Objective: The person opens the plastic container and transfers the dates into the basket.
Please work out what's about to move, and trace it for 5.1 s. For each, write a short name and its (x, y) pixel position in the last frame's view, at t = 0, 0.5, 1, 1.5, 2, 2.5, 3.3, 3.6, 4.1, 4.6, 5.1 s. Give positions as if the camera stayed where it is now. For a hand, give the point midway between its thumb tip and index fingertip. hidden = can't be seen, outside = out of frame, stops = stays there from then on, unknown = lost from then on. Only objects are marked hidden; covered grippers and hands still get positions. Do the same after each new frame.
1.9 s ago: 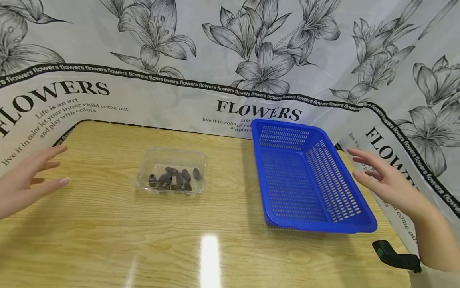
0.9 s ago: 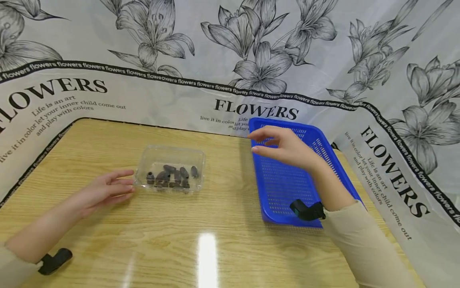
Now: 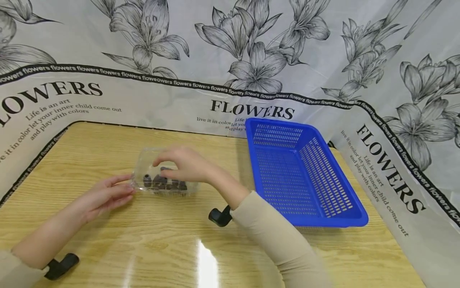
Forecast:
right hand: (164, 170) (142, 184) (141, 187) (139, 187) (139, 185) (137, 183) (138, 181) (138, 182) (138, 182) (137, 182) (137, 178)

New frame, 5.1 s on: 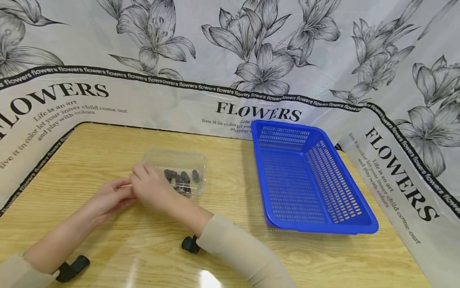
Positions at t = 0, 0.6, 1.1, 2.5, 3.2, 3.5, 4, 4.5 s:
left hand: (146, 184) (148, 186) (148, 186) (188, 200) (196, 197) stops
right hand: (142, 181) (142, 185) (144, 187) (203, 190) (199, 188) stops

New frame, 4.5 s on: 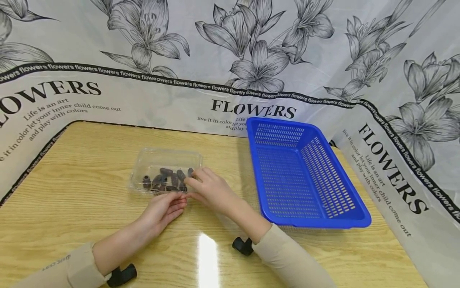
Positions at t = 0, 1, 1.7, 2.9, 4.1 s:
left hand: (191, 193) (189, 193) (189, 192) (191, 193) (142, 178)
right hand: (194, 188) (194, 183) (193, 184) (195, 179) (201, 153)

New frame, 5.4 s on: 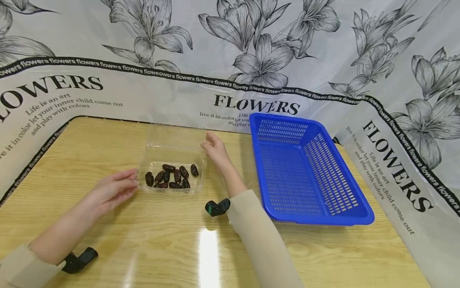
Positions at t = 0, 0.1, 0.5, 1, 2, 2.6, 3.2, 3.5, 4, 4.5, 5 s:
dark brown date: (195, 170) (195, 170) (195, 170) (195, 170) hidden hidden (183, 160) (185, 152) (197, 142) (226, 136) (255, 135)
right hand: (212, 138) (213, 137) (215, 138) (197, 158) (193, 169) (192, 170) (190, 162) (189, 150) (203, 140) (231, 132) (262, 131)

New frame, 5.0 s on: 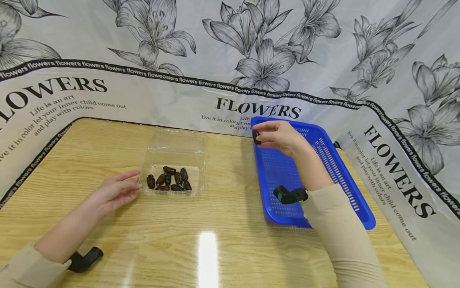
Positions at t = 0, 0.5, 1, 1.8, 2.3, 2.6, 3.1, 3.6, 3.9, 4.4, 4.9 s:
dark brown date: (257, 138) (271, 142) (271, 147) (266, 156) hidden hidden hidden hidden hidden hidden hidden
right hand: (263, 134) (278, 139) (277, 143) (273, 152) (273, 156) (274, 151) (268, 137) (251, 127) (230, 132) (201, 152) (192, 168)

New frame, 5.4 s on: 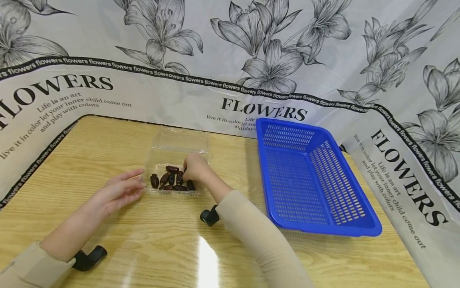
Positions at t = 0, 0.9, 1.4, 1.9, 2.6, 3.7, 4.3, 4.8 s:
dark brown date: (185, 173) (183, 165) (198, 136) (231, 126) (268, 132) (274, 155) (272, 164) (273, 165)
right hand: (197, 172) (189, 164) (204, 136) (237, 125) (273, 129) (280, 152) (279, 162) (279, 162)

